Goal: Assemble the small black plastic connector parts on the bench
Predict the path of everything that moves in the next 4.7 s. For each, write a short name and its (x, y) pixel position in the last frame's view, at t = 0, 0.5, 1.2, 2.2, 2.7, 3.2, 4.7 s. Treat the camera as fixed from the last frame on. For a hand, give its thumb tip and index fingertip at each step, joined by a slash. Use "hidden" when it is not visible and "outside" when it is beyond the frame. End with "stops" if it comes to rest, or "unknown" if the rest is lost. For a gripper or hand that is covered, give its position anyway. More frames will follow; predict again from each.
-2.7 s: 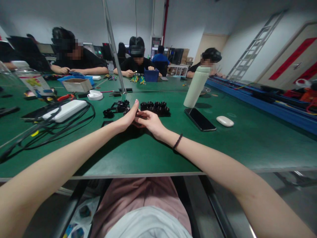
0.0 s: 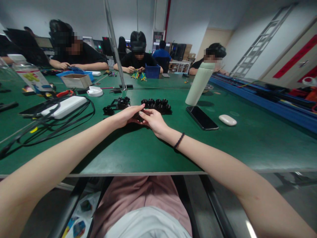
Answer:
right hand: (137, 112)/(142, 111) (137, 114)/(142, 111) (136, 115)/(140, 112) (139, 110)/(141, 111) (139, 108)/(147, 106) (139, 111)/(146, 106) (146, 113)/(147, 109)

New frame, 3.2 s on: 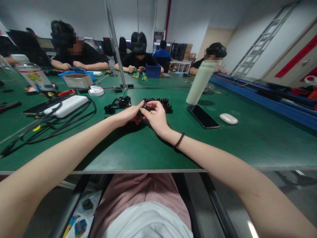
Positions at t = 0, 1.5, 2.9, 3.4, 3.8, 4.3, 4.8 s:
left hand: (147, 101)/(147, 114) (145, 104)/(145, 109) (145, 106)/(146, 109) (145, 107)/(145, 107) stops
right hand: (140, 109)/(147, 105) (147, 111)/(148, 107) (148, 111)/(148, 107) (148, 111)/(149, 107) (147, 110)/(148, 109) (144, 112)/(147, 111) (141, 112)/(145, 111)

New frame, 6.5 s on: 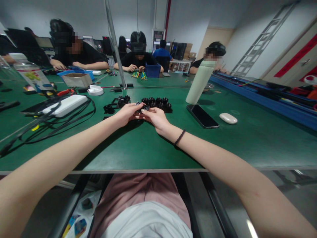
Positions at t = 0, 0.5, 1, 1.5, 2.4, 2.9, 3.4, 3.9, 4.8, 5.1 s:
right hand: (141, 111)/(145, 110) (141, 111)/(145, 109) (140, 112)/(146, 109) (141, 112)/(147, 109) (145, 107)/(147, 106) stops

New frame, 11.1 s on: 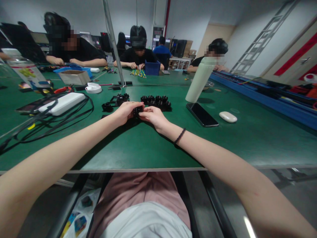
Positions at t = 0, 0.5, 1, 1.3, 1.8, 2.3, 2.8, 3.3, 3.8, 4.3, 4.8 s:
left hand: (143, 104)/(144, 106) (144, 101)/(144, 106) (138, 102)/(144, 104) (138, 104)/(142, 104) (140, 104)/(143, 105) (143, 103)/(144, 107) (140, 101)/(144, 105) (141, 100)/(143, 106) (138, 98)/(144, 105) (138, 97)/(144, 104) (140, 94)/(143, 105)
right hand: (138, 114)/(142, 110) (139, 114)/(142, 109) (141, 111)/(142, 108) (141, 111)/(141, 108) (140, 114)/(141, 109) (139, 115)/(141, 110) (137, 115)/(141, 111) (136, 116)/(142, 112) (137, 117)/(142, 112) (141, 114)/(142, 109) (146, 112)/(140, 109)

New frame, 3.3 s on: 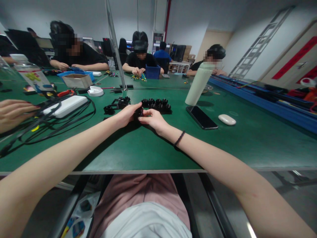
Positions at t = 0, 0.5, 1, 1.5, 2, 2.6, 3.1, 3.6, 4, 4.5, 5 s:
right hand: (137, 119)/(142, 114) (138, 119)/(143, 114) (142, 117)/(143, 112) (146, 114)/(141, 112) (145, 116)/(139, 113) (144, 116)/(139, 114) (142, 117)/(138, 114) (145, 116)/(139, 111) (142, 116)/(143, 109) (139, 113)/(145, 108) (140, 112)/(144, 108)

